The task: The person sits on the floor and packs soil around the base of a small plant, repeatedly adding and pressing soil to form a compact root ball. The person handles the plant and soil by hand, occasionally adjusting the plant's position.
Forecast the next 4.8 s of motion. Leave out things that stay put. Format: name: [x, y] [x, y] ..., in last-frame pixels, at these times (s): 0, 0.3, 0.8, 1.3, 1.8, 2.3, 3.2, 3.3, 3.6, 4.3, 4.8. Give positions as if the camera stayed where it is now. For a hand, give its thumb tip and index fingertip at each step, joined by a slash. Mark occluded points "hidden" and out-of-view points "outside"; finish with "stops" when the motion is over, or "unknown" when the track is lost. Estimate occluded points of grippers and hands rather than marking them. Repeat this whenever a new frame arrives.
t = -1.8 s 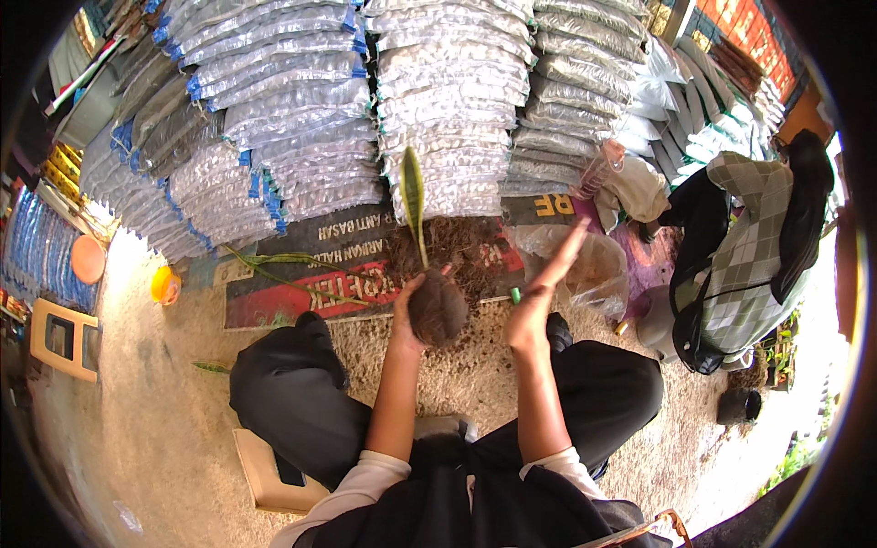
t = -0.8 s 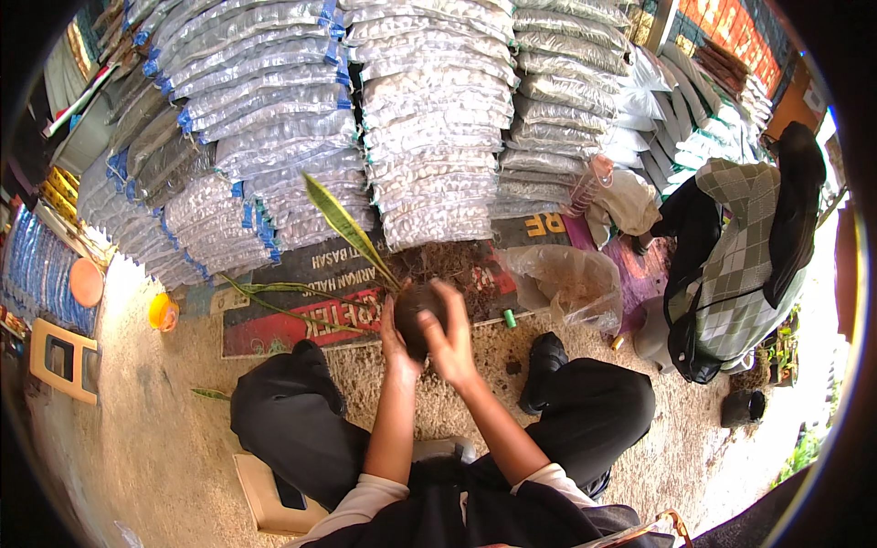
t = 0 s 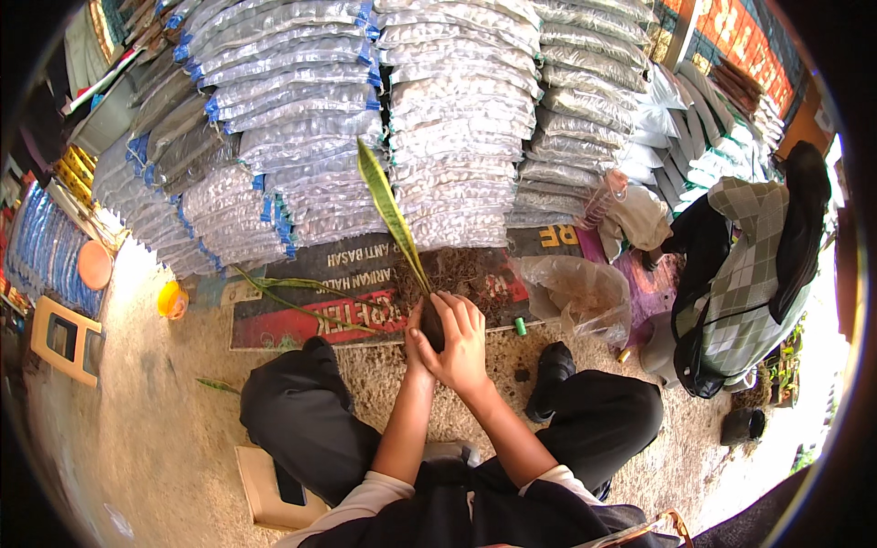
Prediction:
snake plant with soil root ball: [432, 319] [439, 314] [451, 324] [457, 312] [446, 318] [444, 320] [448, 342] [447, 342] [448, 342] [444, 340] [427, 333]
left hand: [418, 311]/[434, 299] [416, 302]/[440, 296] [430, 305]/[443, 299] [419, 302]/[439, 289] [412, 301]/[440, 290] [415, 297]/[444, 285] [431, 311]/[441, 308] [439, 313]/[447, 310] [433, 308]/[443, 309] [428, 307]/[444, 308] [414, 309]/[430, 306]
right hand: [423, 328]/[441, 294] [429, 322]/[452, 290] [441, 328]/[460, 300] [449, 315]/[470, 287] [447, 316]/[466, 293] [427, 334]/[457, 296] [488, 320]/[524, 265] [461, 321]/[496, 268] [546, 298]/[564, 247] [456, 300]/[488, 259] [504, 297]/[531, 253]

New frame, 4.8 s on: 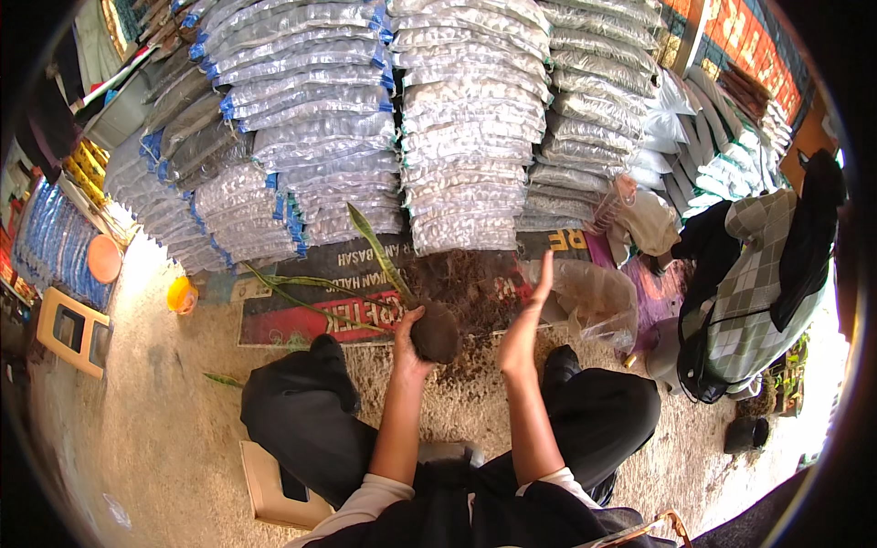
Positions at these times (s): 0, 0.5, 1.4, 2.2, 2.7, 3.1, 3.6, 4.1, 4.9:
snake plant with soil root ball: [434, 333] [434, 330] [438, 317] [461, 345] [466, 347] [462, 343] [456, 313] [449, 309] [444, 326]
left hand: [422, 309]/[438, 306] [421, 307]/[433, 305] [401, 304]/[428, 287] [447, 315]/[468, 309] [453, 322]/[472, 308] [449, 319]/[461, 309] [411, 299]/[434, 289] [416, 304]/[438, 295] [419, 310]/[438, 300]
right hand: [510, 297]/[538, 254] [493, 323]/[548, 259] [429, 324]/[456, 285] [467, 314]/[510, 262] [487, 298]/[516, 260] [487, 304]/[497, 274] [442, 320]/[465, 289] [437, 319]/[471, 286] [435, 332]/[463, 286]

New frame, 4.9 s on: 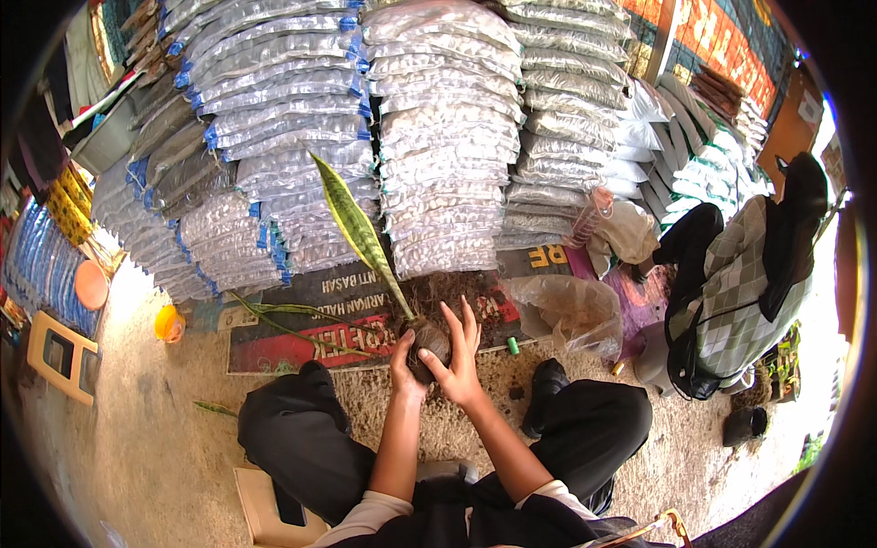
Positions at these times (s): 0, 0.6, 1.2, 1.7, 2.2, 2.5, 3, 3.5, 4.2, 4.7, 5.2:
snake plant with soil root ball: [429, 347] [426, 347] [440, 344] [443, 354] [437, 354] [431, 354] [430, 334] [423, 363] [453, 382] [432, 370] [437, 364]
left hand: [404, 333]/[421, 323] [400, 330]/[420, 327] [412, 324]/[437, 309] [421, 330]/[439, 329] [414, 329]/[436, 325] [408, 329]/[424, 323] [390, 323]/[420, 314] [408, 334]/[429, 325] [446, 350]/[461, 346] [423, 338]/[438, 335] [420, 337]/[431, 331]
right hand: [420, 353]/[445, 308] [423, 346]/[436, 320] [434, 344]/[451, 317] [437, 351]/[447, 329] [449, 349]/[445, 331] [462, 339]/[458, 312] [420, 339]/[438, 307] [507, 317]/[513, 271] [485, 323]/[488, 278] [439, 343]/[444, 296] [450, 331]/[465, 301]

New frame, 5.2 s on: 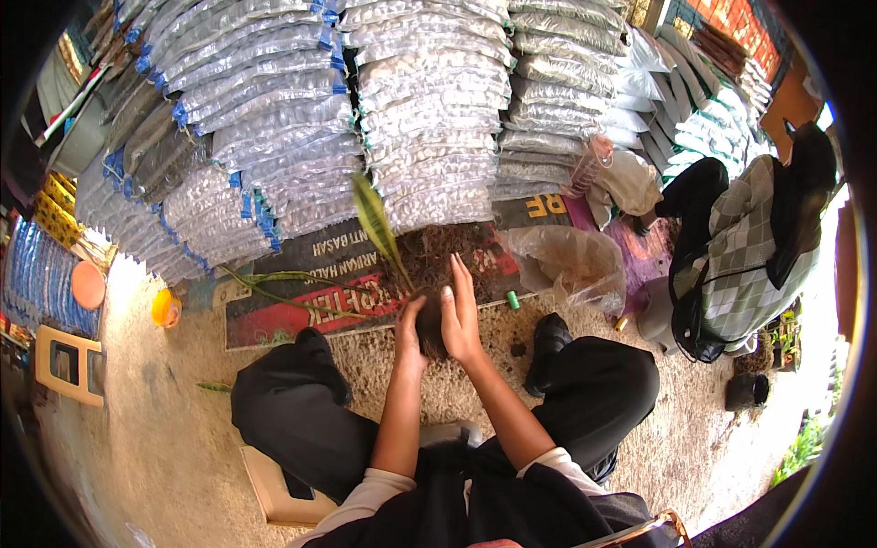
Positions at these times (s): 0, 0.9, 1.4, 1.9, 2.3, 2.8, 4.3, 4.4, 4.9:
snake plant with soil root ball: [430, 326] [418, 312] [416, 307] [422, 308] [427, 291] [416, 305] [420, 328] [423, 321] [416, 313]
left hand: [412, 297]/[423, 290] [397, 292]/[412, 285] [388, 293]/[412, 284] [385, 292]/[415, 279] [383, 292]/[407, 274] [400, 299]/[414, 284] [397, 296]/[430, 284] [396, 294]/[425, 282] [376, 297]/[401, 282]
right hand: [441, 291]/[456, 257] [418, 314]/[434, 281] [411, 314]/[431, 277] [415, 311]/[443, 266] [413, 314]/[441, 264] [412, 318]/[429, 274] [421, 301]/[453, 251] [427, 297]/[453, 252] [405, 322]/[421, 284]

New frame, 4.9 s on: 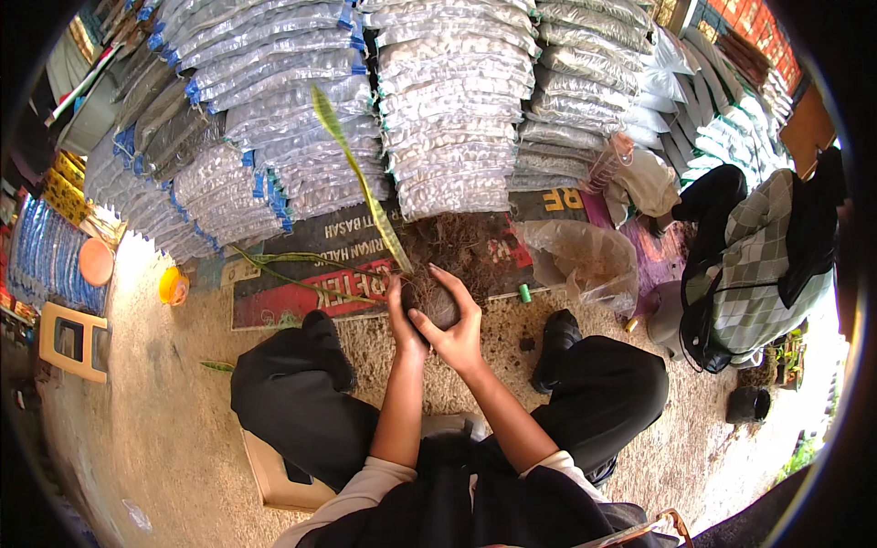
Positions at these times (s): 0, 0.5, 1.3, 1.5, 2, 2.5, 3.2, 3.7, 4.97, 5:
snake plant with soil root ball: [429, 301] [430, 308] [440, 317] [462, 329] [471, 331] [457, 324] [444, 313] [440, 305] [443, 321] [439, 319]
left hand: [388, 282]/[415, 268] [403, 287]/[419, 279] [424, 287]/[435, 284] [455, 294]/[464, 291] [460, 297]/[473, 297] [440, 288]/[454, 289] [420, 283]/[434, 280] [400, 279]/[430, 273] [419, 294]/[437, 285] [415, 294]/[433, 285]
right hand: [417, 311]/[435, 272] [422, 307]/[432, 281] [493, 271]/[537, 226] [466, 268]/[504, 230] [489, 262]/[525, 228] [470, 267]/[500, 237] [499, 257]/[507, 234] [451, 283]/[461, 249] [473, 287]/[503, 237] [485, 284]/[518, 231]

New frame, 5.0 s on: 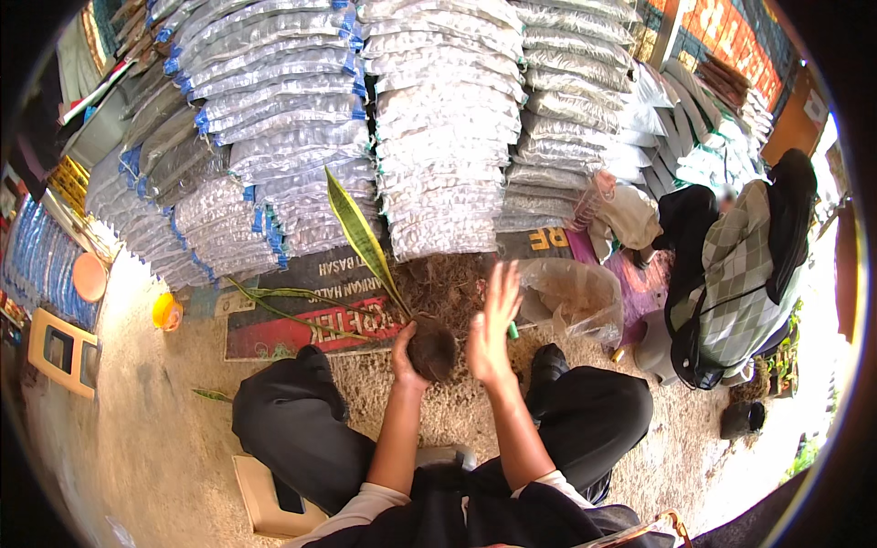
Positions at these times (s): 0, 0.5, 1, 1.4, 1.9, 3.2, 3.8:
snake plant with soil root ball: [432, 348] [427, 328] [423, 324] [421, 312] [431, 323] [428, 321] [450, 261]
left hand: [409, 324]/[426, 316] [395, 311]/[418, 301] [392, 310]/[415, 295] [393, 314]/[408, 299] [409, 313]/[427, 299] [403, 294]/[424, 290] [420, 236]/[448, 238]
right hand: [476, 312]/[506, 264] [448, 311]/[460, 279] [413, 337]/[440, 297] [416, 326]/[445, 288] [417, 338]/[446, 293] [424, 316]/[435, 290] [444, 256]/[460, 232]

